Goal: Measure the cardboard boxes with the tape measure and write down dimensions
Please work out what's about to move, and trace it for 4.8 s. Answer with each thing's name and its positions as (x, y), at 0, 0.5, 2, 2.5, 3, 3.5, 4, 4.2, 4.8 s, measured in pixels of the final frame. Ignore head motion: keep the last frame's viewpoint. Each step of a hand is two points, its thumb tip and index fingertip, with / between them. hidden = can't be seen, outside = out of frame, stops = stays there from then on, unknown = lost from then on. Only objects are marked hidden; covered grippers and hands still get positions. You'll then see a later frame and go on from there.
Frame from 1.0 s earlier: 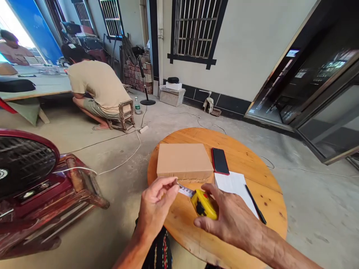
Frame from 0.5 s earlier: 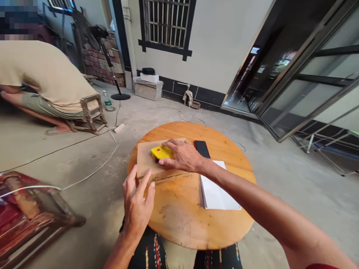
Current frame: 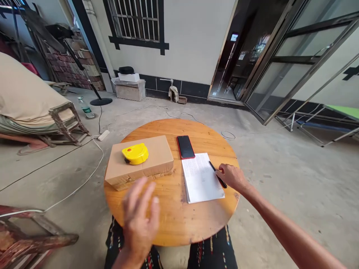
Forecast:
black pen: (218, 174) (233, 175) (213, 176) (212, 176) (212, 177) (214, 176) stops
left hand: (154, 197)/(154, 183) (207, 202)/(205, 202) (196, 186)/(197, 182) (196, 186)/(198, 183) (196, 187)/(197, 182) (196, 187)/(197, 181) (196, 186)/(198, 182) (196, 186)/(197, 181) (196, 186)/(197, 179)
right hand: (220, 172)/(220, 174) (234, 173)/(229, 169) (202, 171)/(200, 175) (200, 172)/(199, 175) (200, 173)/(199, 177) (201, 172)/(200, 176) stops

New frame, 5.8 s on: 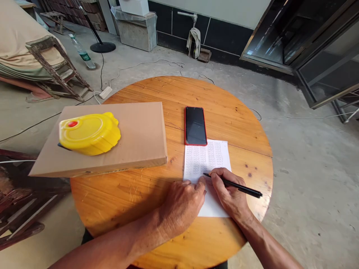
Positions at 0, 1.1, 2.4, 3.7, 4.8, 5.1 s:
black pen: (233, 185) (234, 186) (234, 185) (236, 185) (247, 184) (232, 180)
right hand: (214, 175)/(210, 179) (214, 175)/(212, 180) (215, 174)/(212, 179) (217, 174)/(214, 179) (225, 171)/(221, 175) (220, 170)/(218, 163)

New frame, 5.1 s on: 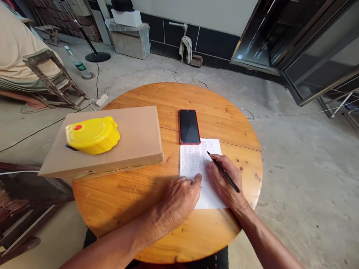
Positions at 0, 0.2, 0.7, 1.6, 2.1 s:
yellow tape measure: (93, 135) (93, 135) (93, 135) (28, 198) outside
black pen: (223, 172) (217, 173) (212, 179) stops
left hand: (194, 186)/(200, 176) (195, 197)/(199, 186) (139, 234)/(146, 218) (54, 172)/(50, 147) unknown
right hand: (213, 164)/(210, 158) (218, 167)/(209, 159) (231, 181)/(218, 171) outside/(9, 177) outside

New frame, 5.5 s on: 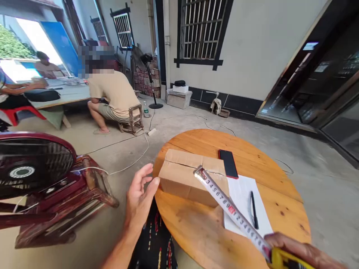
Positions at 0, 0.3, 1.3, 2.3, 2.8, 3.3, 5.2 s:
yellow tape measure: hidden (260, 203) (252, 183) (227, 257) (219, 263) (249, 218) (215, 241)
brown cardboard box: (194, 176) (194, 178) (197, 177) (199, 176) (199, 176) (198, 176) (199, 170)
left hand: (158, 179)/(152, 167) (169, 173)/(163, 160) (170, 172)/(166, 161) (178, 184)/(176, 170) (179, 184)/(176, 170) (175, 191)/(169, 176) (163, 177)/(157, 162)

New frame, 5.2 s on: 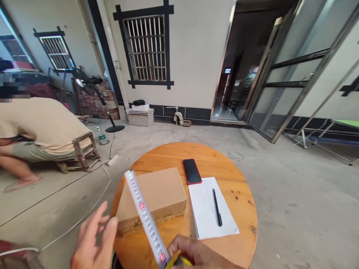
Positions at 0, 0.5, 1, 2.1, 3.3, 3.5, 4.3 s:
yellow tape measure: (177, 262) (204, 253) (156, 191) (154, 176) stops
black pen: (217, 208) (217, 208) (217, 208) (216, 197) (234, 224) (235, 222) (236, 204)
right hand: outside/(170, 267) (211, 267)/(197, 234) (153, 211)/(156, 188) (222, 199)/(221, 201) (233, 221)/(237, 226) (233, 219)/(237, 224) (225, 199)/(224, 201)

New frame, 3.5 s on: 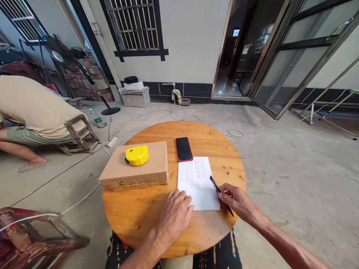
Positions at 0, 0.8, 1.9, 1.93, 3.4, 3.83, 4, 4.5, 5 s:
black pen: (222, 196) (222, 177) (214, 180) stops
left hand: (190, 205)/(190, 208) (199, 195)/(201, 187) (201, 196)/(200, 190) (201, 197)/(200, 190) (201, 196)/(201, 186) stops
right hand: (220, 193)/(223, 197) (212, 176)/(212, 177) (203, 177)/(201, 180) stops

